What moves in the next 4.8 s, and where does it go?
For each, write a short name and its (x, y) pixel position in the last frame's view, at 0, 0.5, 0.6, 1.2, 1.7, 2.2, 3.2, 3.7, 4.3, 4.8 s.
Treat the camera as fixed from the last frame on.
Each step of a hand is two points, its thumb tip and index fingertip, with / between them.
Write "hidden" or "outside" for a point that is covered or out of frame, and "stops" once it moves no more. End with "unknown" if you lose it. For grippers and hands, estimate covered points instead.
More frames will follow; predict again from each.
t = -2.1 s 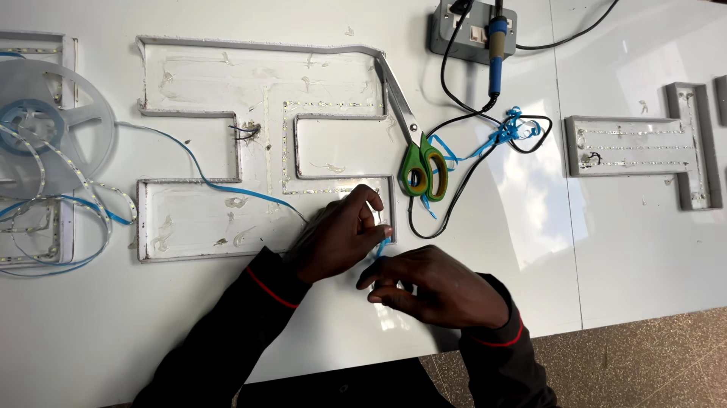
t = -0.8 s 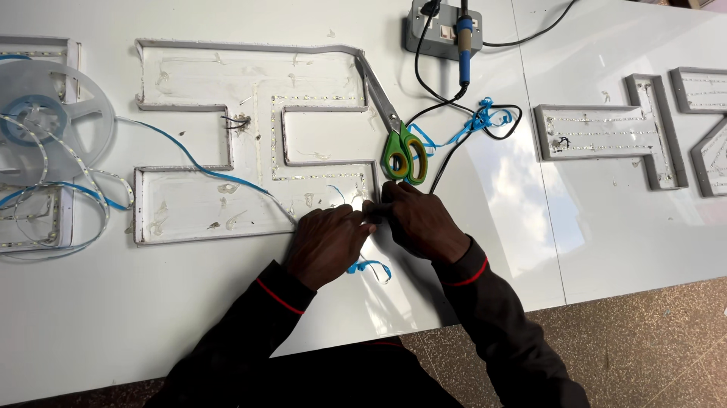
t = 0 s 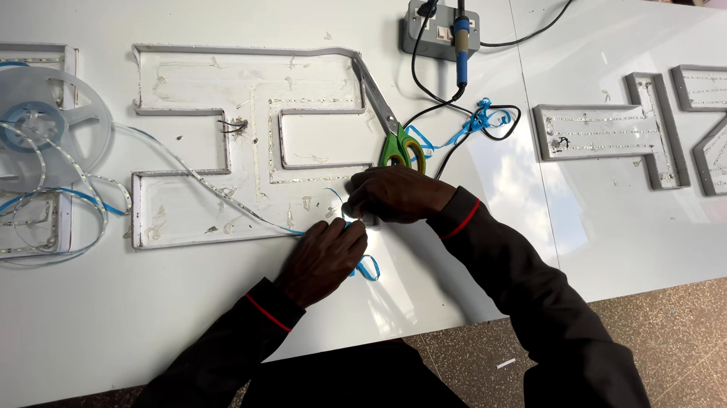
white LED strip: (278, 227) (270, 237) (272, 236) (259, 228) (253, 218) (266, 219) (225, 226) (219, 221) (219, 217) (273, 222)
curly blue backing tape: (366, 267) (369, 266) (370, 267) (356, 257) (348, 253) (287, 246) (220, 232) (224, 224) (221, 225) (244, 258)
left hand: (345, 242)/(354, 247) (349, 253)/(362, 245) (350, 252)/(360, 247) (349, 219)/(349, 223) (341, 219)/(341, 217) (270, 227)/(263, 227) (311, 226)/(319, 220) (312, 209)/(316, 213) (306, 221)/(305, 218) (241, 227)/(263, 233)
right hand: (365, 212)/(366, 220) (367, 214)/(367, 224) (367, 215)/(367, 222) (376, 213)/(371, 214) (371, 217)/(372, 211) (370, 214)/(362, 203) (361, 211)/(353, 210) (335, 218)/(329, 222) (357, 174)/(344, 160) (345, 219)/(339, 220)

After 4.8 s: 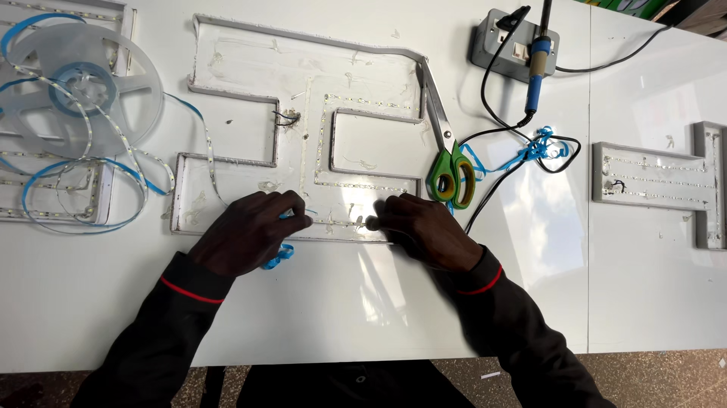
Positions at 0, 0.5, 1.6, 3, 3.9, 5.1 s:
white LED strip: (312, 222) (311, 233) (304, 230) (293, 220) (232, 215) (256, 219)
curly blue backing tape: (278, 255) (290, 243) (285, 258) (279, 254) (262, 245) (22, 178)
left hand: (278, 222)/(300, 231) (286, 233)/(302, 244) (287, 224)/(293, 241) (248, 230)/(286, 208) (112, 204)/(150, 191) (233, 216)/(232, 222)
right hand: (386, 231)/(380, 232) (368, 225)/(360, 230) (351, 221)/(346, 222) (382, 174)/(375, 176) (377, 231)/(341, 228) (327, 229)/(313, 229)

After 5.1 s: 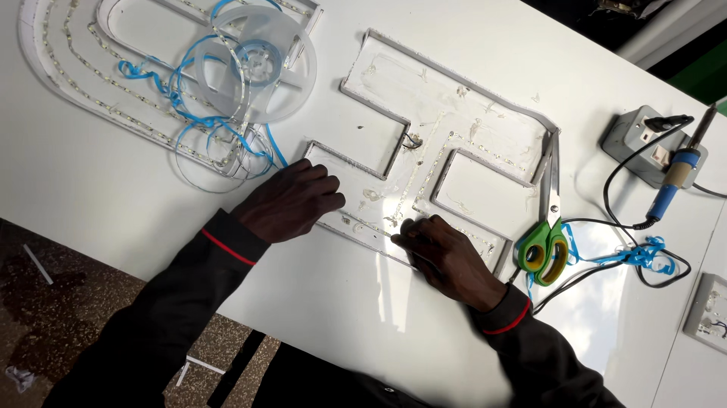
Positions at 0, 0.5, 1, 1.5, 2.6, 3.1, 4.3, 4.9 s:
white LED strip: (346, 215) (318, 201) (313, 192) (315, 191) (316, 193) (316, 194) (288, 170) (304, 183)
left hand: (326, 204)/(323, 209) (280, 185)/(283, 187) (277, 169)/(275, 170) (280, 166)/(281, 168) (271, 161)/(276, 166) stops
right hand: (408, 250)/(394, 244) (406, 247)/(383, 238) (366, 240)/(357, 231) (376, 238)/(373, 238) (388, 220)/(380, 223) (384, 236)/(385, 235) (304, 207)/(309, 197) (346, 199)/(328, 174)

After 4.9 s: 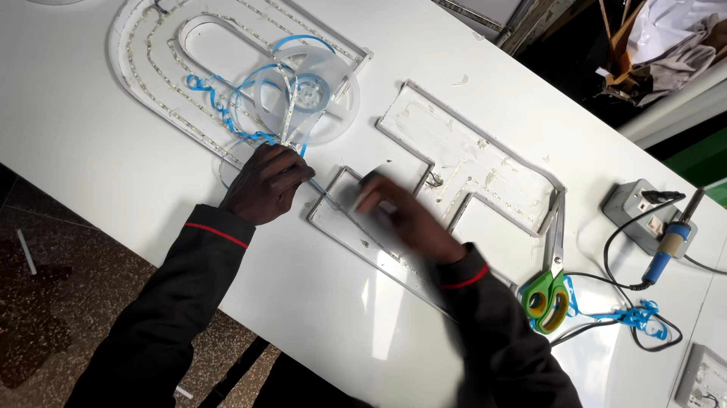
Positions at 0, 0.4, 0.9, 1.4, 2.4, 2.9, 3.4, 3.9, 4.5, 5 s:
white LED strip: (332, 201) (334, 208) (336, 216) (333, 216) (333, 213) (331, 210) (316, 178) (314, 192) (329, 191) (332, 220)
translucent plastic reel: (309, 92) (309, 92) (309, 92) (309, 92) (309, 92) (309, 92) (292, 74) stops
curly blue backing tape: (227, 118) (227, 118) (227, 118) (227, 118) (227, 118) (227, 118) (250, 116) (271, 135) stops
left hand: (305, 176)/(306, 182) (294, 176)/(305, 182) (281, 178)/(294, 185) (285, 180)/(296, 184) (330, 212)/(318, 216) (316, 199)/(323, 196) (283, 143)/(305, 99) (351, 257)/(355, 234) (345, 206)/(329, 215) (342, 217)/(330, 232)
right hand: (376, 218)/(361, 194) (393, 250)/(384, 253) (416, 278)/(392, 257) (397, 260)/(370, 242) (365, 246)/(341, 227) (344, 228)/(334, 212) (323, 207)/(331, 201) (315, 200)/(315, 197) (327, 202)/(328, 197) (449, 305)/(425, 281)

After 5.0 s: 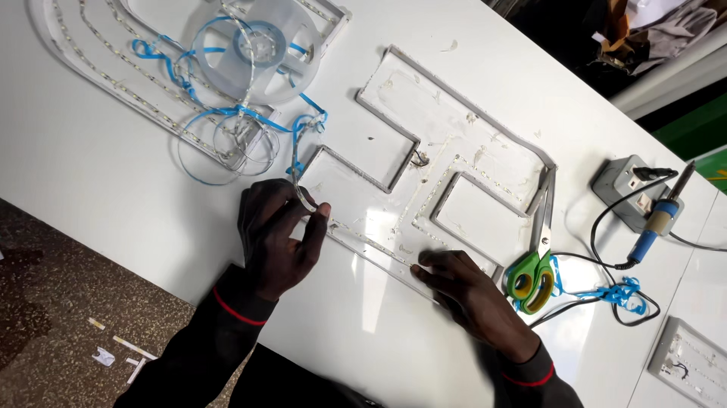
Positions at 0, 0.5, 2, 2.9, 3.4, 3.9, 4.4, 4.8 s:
white LED strip: (311, 206) (306, 198) (302, 190) (296, 180) (301, 176) (309, 170) (317, 160) (329, 157)
curly blue backing tape: (241, 112) (241, 112) (241, 112) (241, 112) (241, 112) (241, 112) (241, 112) (293, 114)
left hand: (321, 205)/(309, 221) (314, 195)/(301, 204) (301, 182)/(291, 191) (315, 207)/(292, 159) (305, 204)/(296, 166) (300, 205)/(301, 171) (308, 209)/(314, 174) (318, 177)/(318, 178)
right hand: (436, 290)/(412, 267) (432, 284)/(406, 267) (354, 231)/(322, 211) (293, 181)/(290, 175) (304, 172)/(309, 169) (312, 169)/(321, 168) (319, 173)/(324, 171) (343, 152)/(349, 149)

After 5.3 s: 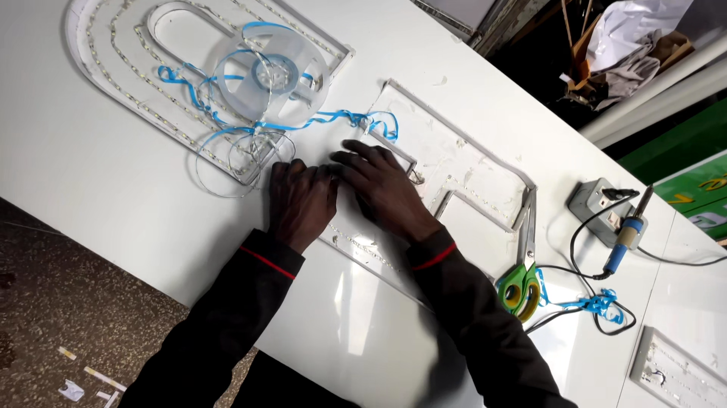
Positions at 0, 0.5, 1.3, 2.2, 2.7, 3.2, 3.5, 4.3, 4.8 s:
white LED strip: (335, 168) (339, 176) (344, 185) (347, 186) (360, 194) (383, 208) (377, 209) (372, 210) (380, 215)
translucent plastic reel: (275, 74) (275, 74) (275, 74) (275, 74) (278, 77) (302, 92) stops
curly blue backing tape: (329, 117) (329, 117) (329, 117) (329, 117) (349, 152) (368, 160) (377, 168) (376, 162) (376, 162)
left hand: (334, 181)/(326, 183) (337, 183)/(329, 179) (325, 191)/(333, 188) (329, 218)/(340, 191) (337, 218)/(348, 195) (334, 220)/(348, 196) (335, 222)/(349, 198) (366, 241)/(349, 196) (368, 235)/(349, 196)
right hand: (349, 181)/(330, 170) (347, 176)/(342, 173) (360, 204)/(352, 199) (372, 212)/(353, 194) (376, 204)/(377, 197) (441, 227)/(441, 227) (460, 216)/(456, 205) (404, 229)/(401, 226) (420, 238)/(426, 240)

